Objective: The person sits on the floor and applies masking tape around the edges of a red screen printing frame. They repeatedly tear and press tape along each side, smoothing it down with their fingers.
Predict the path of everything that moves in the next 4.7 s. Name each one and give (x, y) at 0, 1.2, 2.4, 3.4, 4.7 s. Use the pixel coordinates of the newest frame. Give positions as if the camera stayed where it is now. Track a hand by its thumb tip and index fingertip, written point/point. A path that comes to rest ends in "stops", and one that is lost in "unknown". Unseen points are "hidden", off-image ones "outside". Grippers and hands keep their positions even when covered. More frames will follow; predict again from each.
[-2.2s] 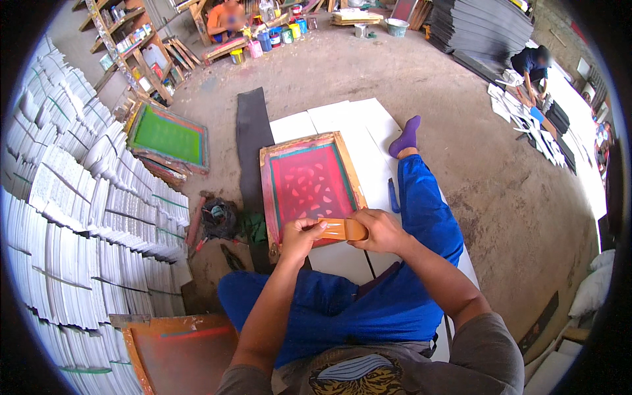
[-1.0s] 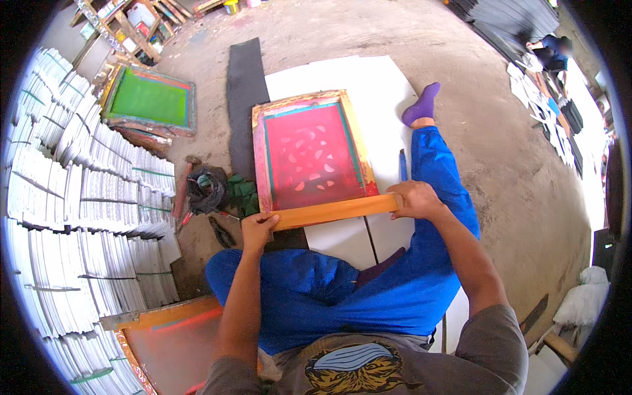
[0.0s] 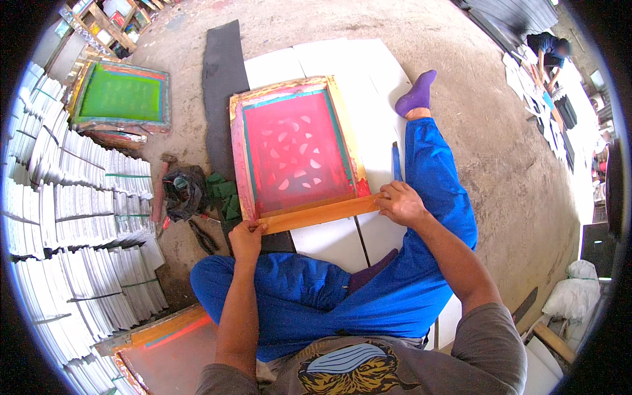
blue utility knife: (396, 162) (395, 149) (370, 204) stops
right hand: (383, 213)/(378, 201) (389, 165)/(391, 155) (374, 213)/(374, 196) (372, 214)/(373, 194) (369, 220)/(369, 196)

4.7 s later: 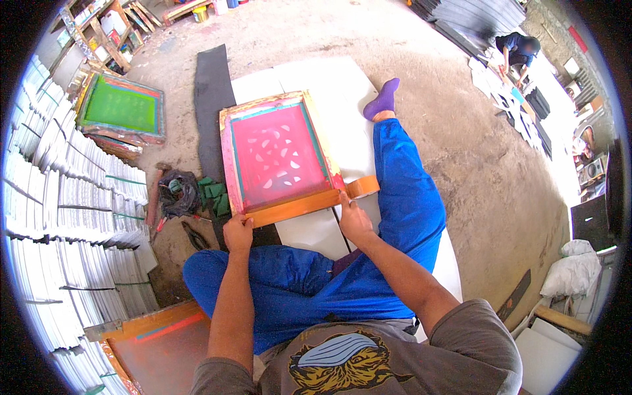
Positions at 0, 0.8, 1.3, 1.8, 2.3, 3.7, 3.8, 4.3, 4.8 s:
roll of brown tape: (364, 187) (364, 187) (359, 193) (356, 138) stops
strip of brown tape: (294, 207) (295, 206) (296, 207) (289, 213) (293, 213) (282, 195) (283, 198) stops
blue utility knife: (343, 197) (350, 206) (361, 181) (359, 141) (359, 160) (348, 168) stops
left hand: (251, 219)/(245, 219) (251, 218)/(246, 217) (248, 220)/(242, 218) (245, 224)/(240, 225) (247, 221)/(242, 223) (234, 206)/(231, 204) (235, 208)/(233, 206) (237, 215)/(234, 214) (234, 216)/(231, 213)
right hand: (347, 213)/(346, 193) (355, 220)/(356, 201) (358, 194)/(365, 182) (355, 151)/(364, 145) (353, 164)/(364, 160) (337, 184)/(337, 181) (337, 185)/(337, 183) (342, 192)/(341, 189) (336, 188)/(336, 183)

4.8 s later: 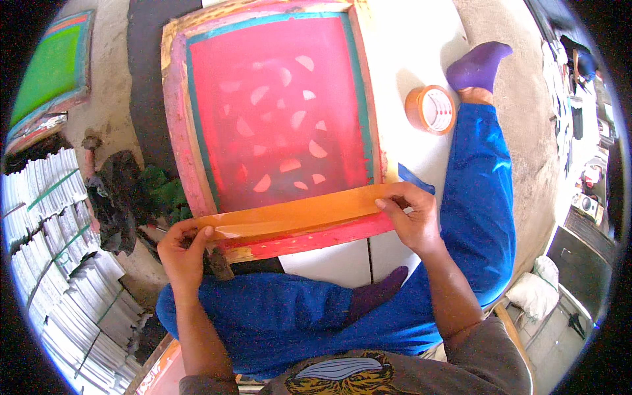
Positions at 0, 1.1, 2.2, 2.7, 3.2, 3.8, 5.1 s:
strip of brown tape: (298, 213) (298, 222) (295, 214) (260, 285) (263, 297) (287, 229) (300, 224)
left hand: (207, 228)/(201, 220) (215, 239)/(212, 232) (220, 268)/(220, 253) (230, 349)/(229, 350) (164, 364)/(147, 369) (186, 258)/(165, 241) (219, 242)/(218, 230)
right hand: (381, 200)/(383, 193) (380, 210)/(376, 205) (344, 223)/(345, 202) (290, 259)/(285, 242) (356, 245)/(354, 231) (388, 205)/(386, 196) (382, 209)/(378, 203)

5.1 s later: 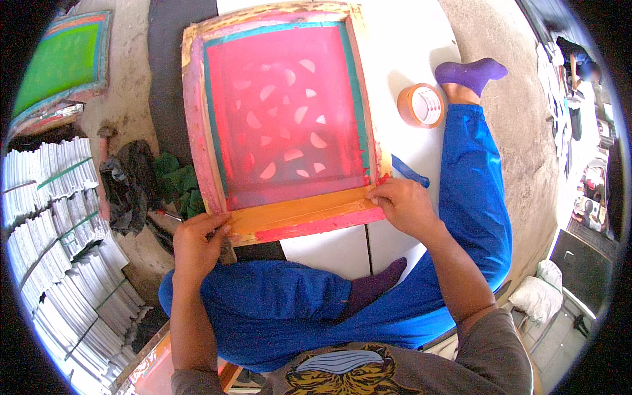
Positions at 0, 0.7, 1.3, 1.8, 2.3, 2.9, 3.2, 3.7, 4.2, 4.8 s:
left hand: (224, 228)/(224, 216) (224, 224)/(224, 211) (227, 228)/(226, 223) (228, 230)/(230, 222) (228, 233)/(230, 229) (227, 235)/(228, 229) (226, 235)/(228, 232) (226, 236)/(225, 234) (220, 236)/(226, 231) (270, 255)/(269, 220)
right hand: (378, 200)/(375, 195) (378, 202)/(372, 198) (378, 201)/(372, 197) (379, 203)/(373, 199) (381, 207)/(372, 205) (385, 207)/(372, 206) (384, 206)/(372, 207) (385, 208)/(373, 208) (379, 208)/(376, 206) (348, 235)/(342, 208)

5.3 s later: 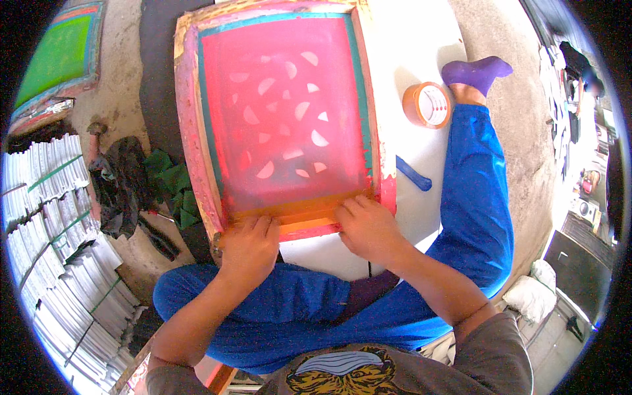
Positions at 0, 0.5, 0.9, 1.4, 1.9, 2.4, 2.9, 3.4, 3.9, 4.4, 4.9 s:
strip of brown tape: (300, 212) (299, 210) (302, 205) (300, 199) (299, 193) (296, 187) (294, 189) (299, 198) stops
left hand: (271, 239)/(272, 221) (264, 235)/(266, 221) (245, 228)/(247, 215) (242, 227)/(243, 204) (238, 218)/(231, 204) (238, 215)/(237, 190) (237, 212)/(234, 186) (247, 222)/(228, 190) (286, 178)/(258, 150) (284, 192)/(254, 155) (294, 196)/(252, 154)
right hand: (346, 231)/(342, 210) (354, 224)/(354, 208) (365, 210)/(363, 193) (362, 205)/(355, 181) (360, 208)/(357, 174) (360, 200)/(358, 170) (363, 195)/(356, 182) (377, 200)/(378, 183) (314, 173)/(325, 135) (318, 177)/(330, 137) (318, 194)/(332, 143)

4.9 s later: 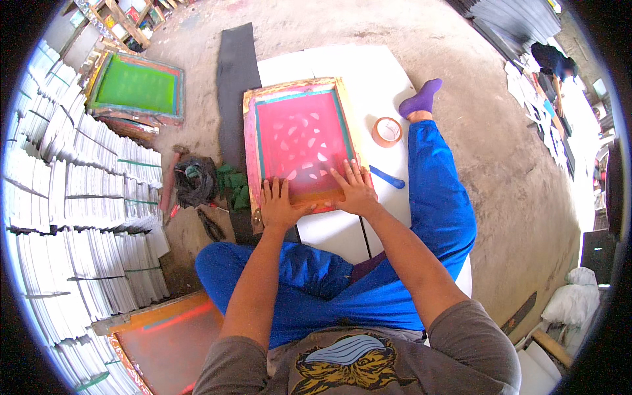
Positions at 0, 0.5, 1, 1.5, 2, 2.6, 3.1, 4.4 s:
left hand: (312, 206)/(284, 178) (323, 201)/(291, 179) (311, 207)/(293, 186) (319, 226)/(309, 199) (305, 225)/(283, 203) (296, 220)/(268, 200) (300, 222)/(284, 196) (290, 218)/(281, 201)
right hand: (328, 204)/(334, 168) (326, 199)/(340, 163) (344, 201)/(357, 170) (337, 222)/(342, 196) (349, 217)/(355, 192) (341, 216)/(348, 189) (347, 208)/(358, 184) (351, 216)/(357, 183)

